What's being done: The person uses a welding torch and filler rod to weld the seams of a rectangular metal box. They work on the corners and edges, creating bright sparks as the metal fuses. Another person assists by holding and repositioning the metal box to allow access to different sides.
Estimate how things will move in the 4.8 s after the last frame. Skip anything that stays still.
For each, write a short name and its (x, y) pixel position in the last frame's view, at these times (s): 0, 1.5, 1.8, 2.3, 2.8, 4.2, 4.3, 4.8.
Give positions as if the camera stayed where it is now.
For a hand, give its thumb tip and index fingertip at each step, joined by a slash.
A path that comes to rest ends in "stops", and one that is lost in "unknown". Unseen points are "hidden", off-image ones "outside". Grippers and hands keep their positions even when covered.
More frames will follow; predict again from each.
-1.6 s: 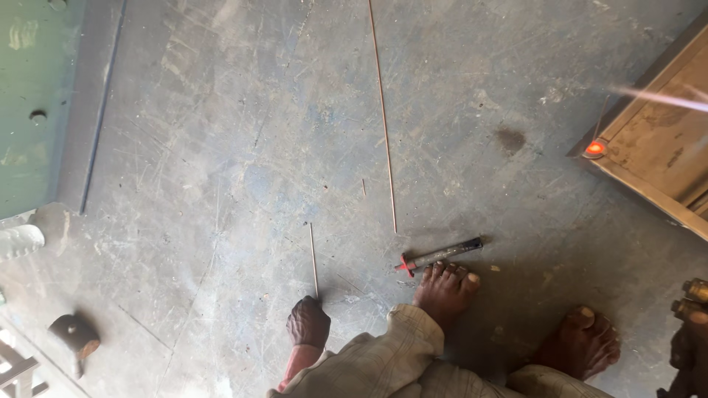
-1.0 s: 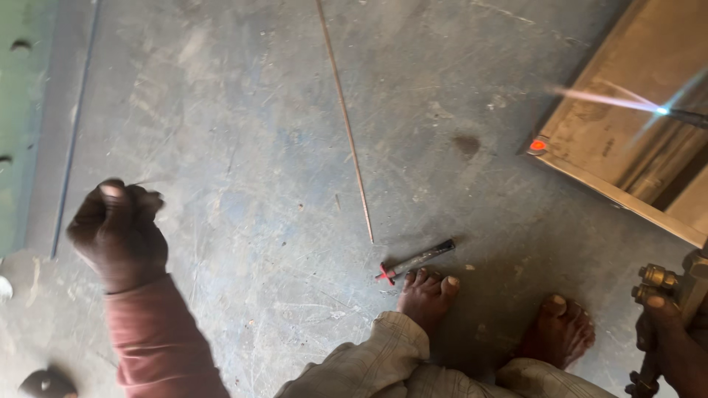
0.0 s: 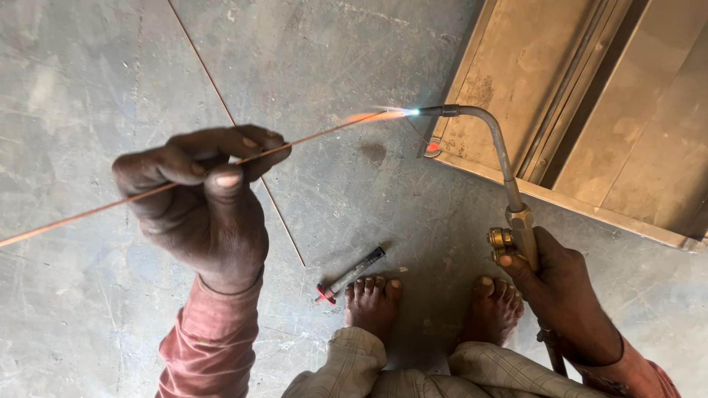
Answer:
thin copper filler rod: (190, 180) (210, 165) (215, 166) (217, 188) (218, 186) (200, 217) (208, 235) (244, 248)
gas welding torch: (517, 208) (512, 213) (534, 207) (523, 222) (523, 220) (638, 187) (677, 169) (645, 141)
left hand: (229, 167)/(194, 166) (263, 153)/(226, 159) (263, 153)/(227, 159) (235, 170)/(204, 180) (243, 176)/(197, 190) (213, 203)/(188, 217) (225, 218)/(203, 230) (266, 229)/(248, 239)
right hand: (502, 257)/(510, 252) (499, 262)/(511, 259) (516, 257)/(522, 251) (519, 265)/(539, 265) (519, 265)/(539, 263) (640, 248)/(641, 222) (697, 235)/outside (679, 195)/(704, 177)

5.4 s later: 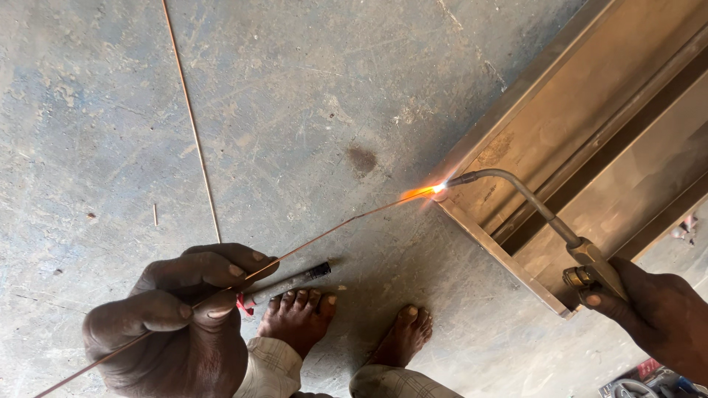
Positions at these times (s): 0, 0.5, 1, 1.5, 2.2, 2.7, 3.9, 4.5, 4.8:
right hand: (584, 295)/(600, 282) (579, 296)/(590, 283) (580, 295)/(585, 277) (581, 295)/(586, 276) (584, 293)/(592, 275) stops

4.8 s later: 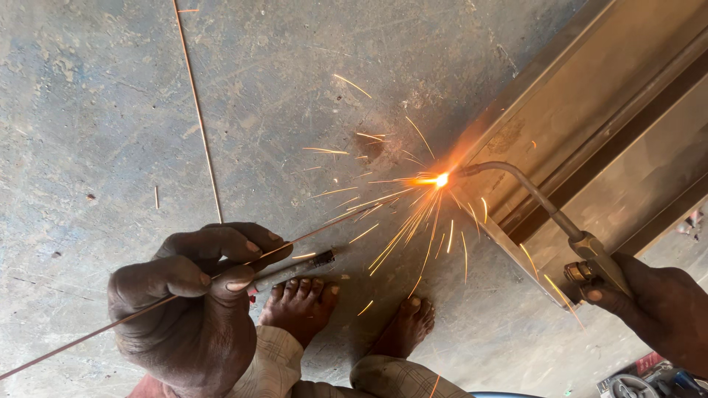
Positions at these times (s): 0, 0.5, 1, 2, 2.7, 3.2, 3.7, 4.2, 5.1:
thin copper filler rod: (216, 276) (216, 276) (218, 276) (220, 277) (217, 276) (211, 274) (203, 277) (105, 270) (146, 253)
gas welding torch: (579, 237) (581, 237) (582, 238) (584, 238) (584, 237) (585, 242) (596, 233) (563, 267) (546, 288)
left hand: (239, 275)/(192, 273) (245, 272)/(198, 278) (245, 275)/(197, 276) (257, 275)/(207, 273) (246, 269)/(203, 275) (245, 270)/(197, 273) (230, 275)/(183, 281) (149, 263)/(116, 269) (245, 214)/(224, 216)
right hand: (585, 290)/(592, 269) (591, 290)/(593, 269) (588, 291)/(592, 270) (589, 293)/(602, 278) (587, 292)/(603, 271) (590, 298)/(606, 281) (595, 299)/(599, 275) (532, 332)/(539, 314) (513, 330)/(545, 331)

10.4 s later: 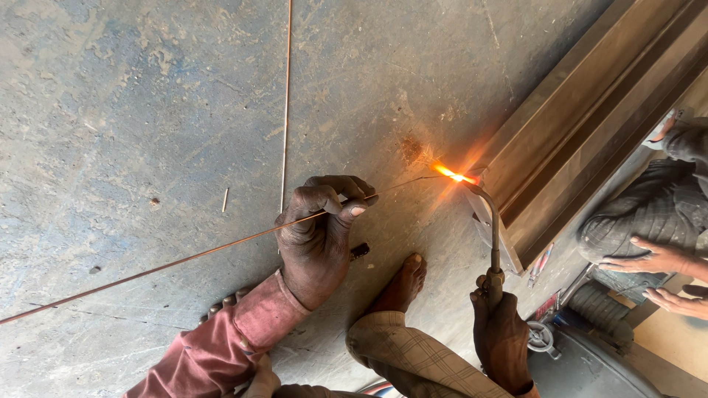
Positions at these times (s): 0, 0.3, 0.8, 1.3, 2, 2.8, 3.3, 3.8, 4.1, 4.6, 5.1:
thin copper filler rod: (252, 237) (250, 238) (244, 242) (328, 318) (683, 266) (546, 72) (578, 61) (672, 349) (659, 390) (622, 375) (615, 371)
gas welding torch: (494, 268) (490, 265) (508, 281) (480, 297) (401, 306) (371, 298) (367, 299) (410, 298) (417, 300) stops
rectangular metal box: (586, 116) (586, 116) (586, 116) (586, 116) (586, 116) (479, 164) (491, 162) (606, 309) stops
left hand: (361, 207)/(341, 205) (362, 208)/(341, 206) (369, 212)/(344, 212) (372, 297)/(341, 310) (641, 227)/(645, 232) (522, 78)/(513, 58) (546, 76)/(534, 62) outside (635, 373)/(656, 376) (598, 357)/(616, 361) (590, 353)/(611, 358)
right hand: (474, 297)/(494, 303) (471, 294)/(490, 301) (478, 313)/(473, 299) (469, 331)/(452, 310) (389, 331)/(377, 318) (359, 329)/(359, 323) (354, 329)/(354, 325) (394, 325)/(389, 319) (403, 325)/(397, 323) (407, 322)/(405, 324) (406, 321)/(406, 322)

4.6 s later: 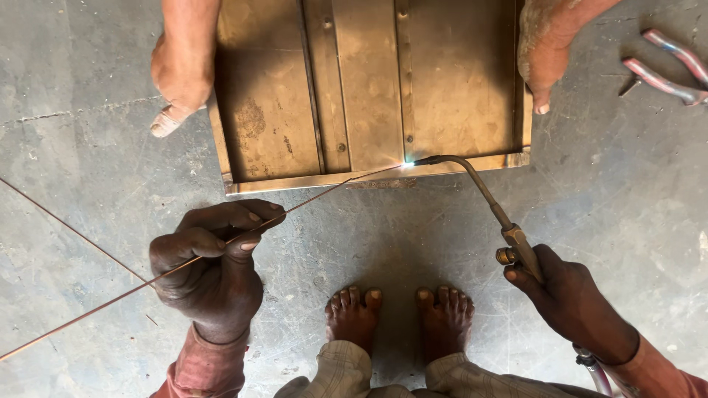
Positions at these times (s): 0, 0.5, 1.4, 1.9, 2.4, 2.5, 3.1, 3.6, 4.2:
left hand: (252, 235)/(212, 243) (260, 234)/(218, 241) (262, 240)/(225, 244) (261, 237)/(224, 244) (263, 239)/(224, 244) (263, 239)/(224, 244) (263, 238)/(227, 242) (265, 237)/(229, 241) (268, 234)/(230, 238)

